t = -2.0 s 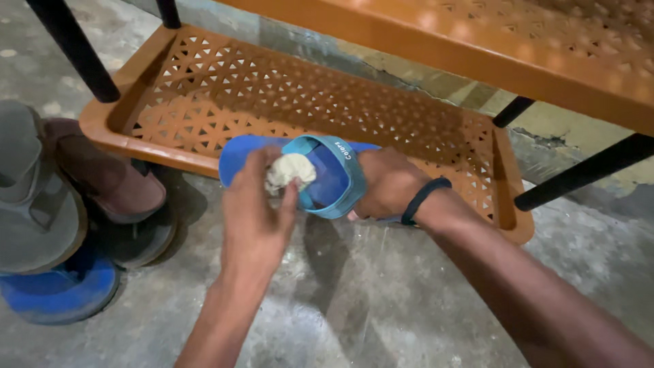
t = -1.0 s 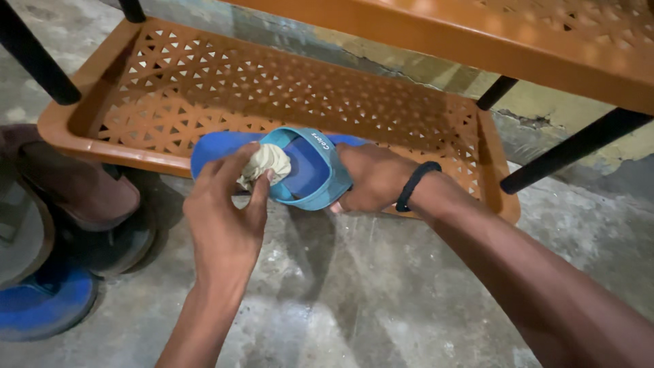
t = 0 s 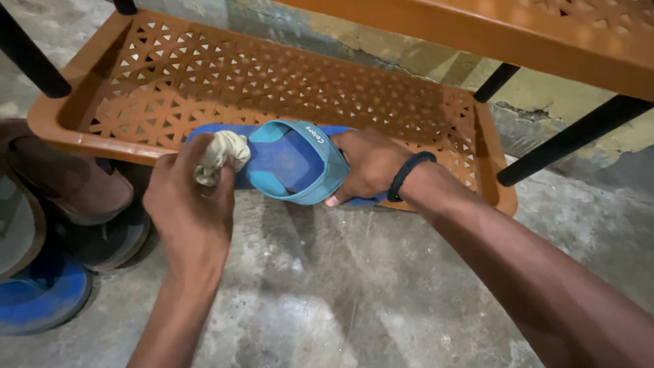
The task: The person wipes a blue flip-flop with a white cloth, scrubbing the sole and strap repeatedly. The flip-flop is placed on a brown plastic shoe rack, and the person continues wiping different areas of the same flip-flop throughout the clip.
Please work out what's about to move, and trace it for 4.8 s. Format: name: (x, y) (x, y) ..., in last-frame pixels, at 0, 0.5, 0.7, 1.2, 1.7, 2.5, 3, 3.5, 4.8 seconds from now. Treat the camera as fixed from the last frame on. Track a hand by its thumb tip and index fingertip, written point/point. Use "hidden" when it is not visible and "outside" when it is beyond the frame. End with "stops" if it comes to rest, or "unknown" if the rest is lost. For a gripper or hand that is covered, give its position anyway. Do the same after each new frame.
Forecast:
blue flip-flop with teal strap: (286, 163) (286, 165) (287, 163) (279, 164) (275, 162) (286, 168) (282, 167) (289, 169) (303, 169)
crumpled white cloth: (223, 154) (234, 153) (238, 155) (229, 147) (203, 136) (260, 164) (225, 144) (302, 172) (276, 176)
left hand: (228, 162)/(208, 131) (237, 167)/(223, 134) (240, 176)/(226, 135) (233, 162)/(218, 130) (206, 144)/(187, 117) (272, 175)/(256, 147) (228, 152)/(208, 126) (291, 191)/(289, 157) (244, 199)/(277, 171)
right hand: (333, 208)/(322, 163) (333, 209)/(318, 165) (334, 208)/(324, 174) (329, 209)/(321, 174) (331, 205)/(327, 184) (337, 212)/(325, 175) (335, 208)/(322, 167) (341, 208)/(334, 174) (342, 211)/(348, 187)

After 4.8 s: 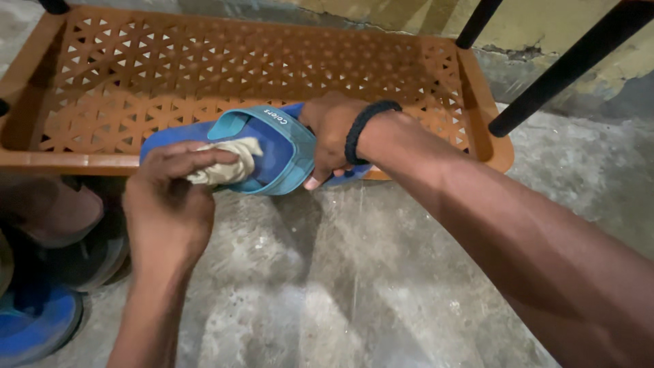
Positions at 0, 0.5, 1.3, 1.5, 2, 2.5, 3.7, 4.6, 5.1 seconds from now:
blue flip-flop with teal strap: (261, 151) (260, 152) (257, 146) (249, 147) (245, 152) (236, 149) (239, 170) (239, 159) (241, 148)
crumpled white cloth: (227, 163) (228, 160) (201, 131) (245, 144) (194, 136) (91, 145) (168, 137) (245, 220) (271, 219)
left hand: (195, 193)/(226, 157) (237, 169)/(200, 122) (197, 151)/(181, 114) (238, 172)/(236, 137) (206, 169)/(191, 134) (114, 156)/(83, 130) (169, 153)/(147, 124) (214, 247)/(242, 218) (266, 237)/(275, 198)
right hand: (310, 190)/(314, 163) (313, 191)/(318, 164) (311, 187)/(306, 157) (301, 186)/(305, 158) (297, 190)/(297, 161) (300, 194)/(293, 153) (294, 176)/(280, 161) (296, 195)/(289, 161) (292, 194)/(298, 174)

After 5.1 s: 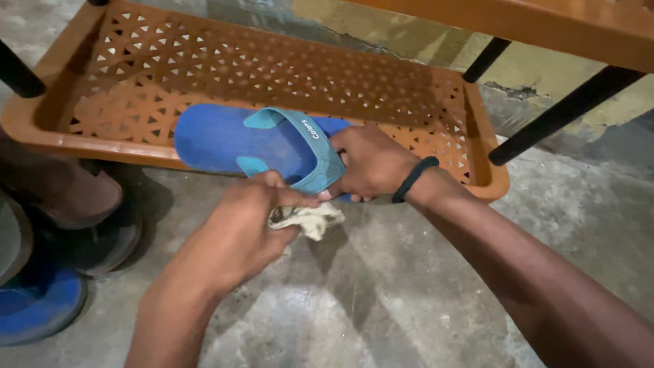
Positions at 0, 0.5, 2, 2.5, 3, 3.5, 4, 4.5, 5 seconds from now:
blue flip-flop with teal strap: (278, 149) (276, 149) (275, 158) (272, 159) (320, 161) (378, 131) (368, 122) (196, 79) (126, 66)
crumpled white cloth: (308, 218) (249, 168) (262, 119) (253, 121) (234, 147) (204, 136) (197, 138) (104, 139) (52, 143)
left hand: (302, 234)/(312, 199) (253, 175)/(239, 154) (259, 136)/(255, 107) (254, 144)/(245, 110) (235, 160)/(222, 128) (206, 148)/(189, 128) (195, 148)/(180, 127) (104, 151)/(79, 133) (58, 153)/(23, 131)
right hand: (324, 196)/(328, 178) (325, 198)/(322, 172) (328, 183)/(330, 147) (330, 182)/(327, 145) (381, 180)/(372, 145) (418, 110)/(442, 119) (411, 110)/(431, 84) (218, 68)/(235, 31) (156, 106)/(163, 46)

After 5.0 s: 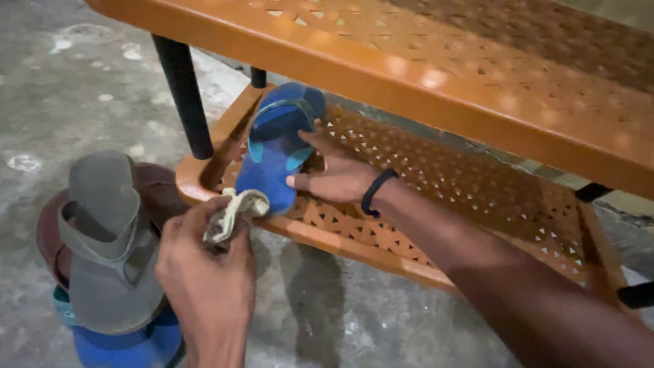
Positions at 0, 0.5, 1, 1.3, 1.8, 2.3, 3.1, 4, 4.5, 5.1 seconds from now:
blue flip-flop with teal strap: (125, 339) (125, 339) (125, 339) (125, 339) (130, 332) (98, 346) (62, 255) (336, 228) (450, 267) (435, 260)
crumpled white cloth: (236, 213) (108, 209) (27, 289) (54, 299) (45, 302) (1, 326) outside (345, 292) (467, 324) (421, 266)
left hand: (237, 221)/(221, 201) (115, 202)/(97, 197) outside/(3, 294) (77, 290)/(29, 323) (83, 285)/(50, 325) (40, 291)/(46, 318) (49, 248)/(35, 251) (341, 262)/(341, 257) (505, 322)/(498, 318) (428, 277)/(419, 253)
right hand: (292, 182)/(305, 133) (298, 206)/(297, 169) (287, 252)/(284, 231) (288, 257)/(285, 239) (290, 261)/(287, 241) (292, 261)/(292, 244) (285, 259)/(284, 235) (367, 228)/(421, 222) (486, 236)/(497, 229) (457, 229)/(483, 230)

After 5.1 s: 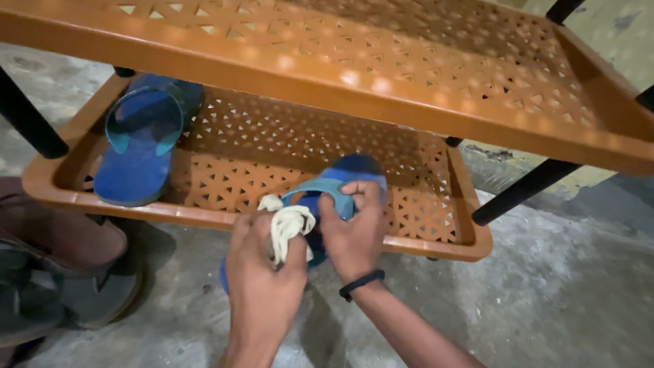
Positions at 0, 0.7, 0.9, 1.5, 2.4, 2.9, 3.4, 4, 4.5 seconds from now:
crumpled white cloth: (287, 227) (269, 229) (284, 230) (254, 223) (294, 218) (284, 228) (298, 218) (290, 224) (304, 229)
left hand: (295, 235)/(283, 215) (270, 247)/(260, 221) (303, 241)/(280, 213) (266, 232)/(261, 209) (297, 235)/(296, 214) (305, 244)/(302, 226) (307, 229)/(296, 204) (291, 241)/(261, 215) (320, 249)/(305, 221)
right hand: (325, 188)/(346, 185) (338, 192)/(362, 185) (339, 193)/(361, 186) (340, 192)/(363, 185) (341, 191)/(362, 184) (341, 189)/(358, 185) (342, 188)/(359, 185) (340, 190)/(357, 186) (339, 192)/(357, 192)

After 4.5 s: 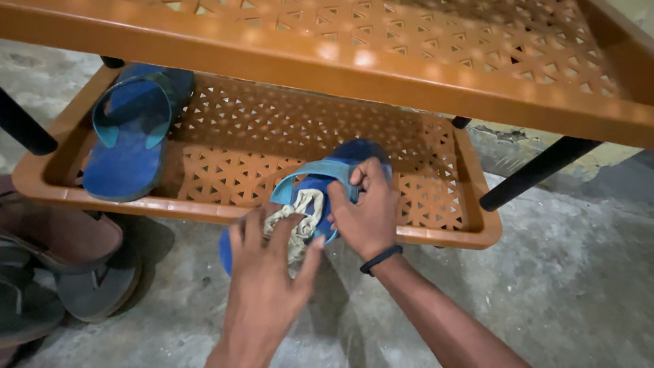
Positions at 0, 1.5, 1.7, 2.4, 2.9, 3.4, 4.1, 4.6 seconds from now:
crumpled white cloth: (295, 222) (316, 223) (286, 218) (299, 218) (275, 212) (270, 219) (286, 218) (287, 216)
left hand: (313, 243)/(297, 213) (304, 252)/(312, 229) (262, 233)/(266, 210) (281, 241)/(280, 216) (257, 241)/(250, 211) (242, 248)/(244, 215) (269, 244)/(266, 213) (268, 239)/(248, 200)

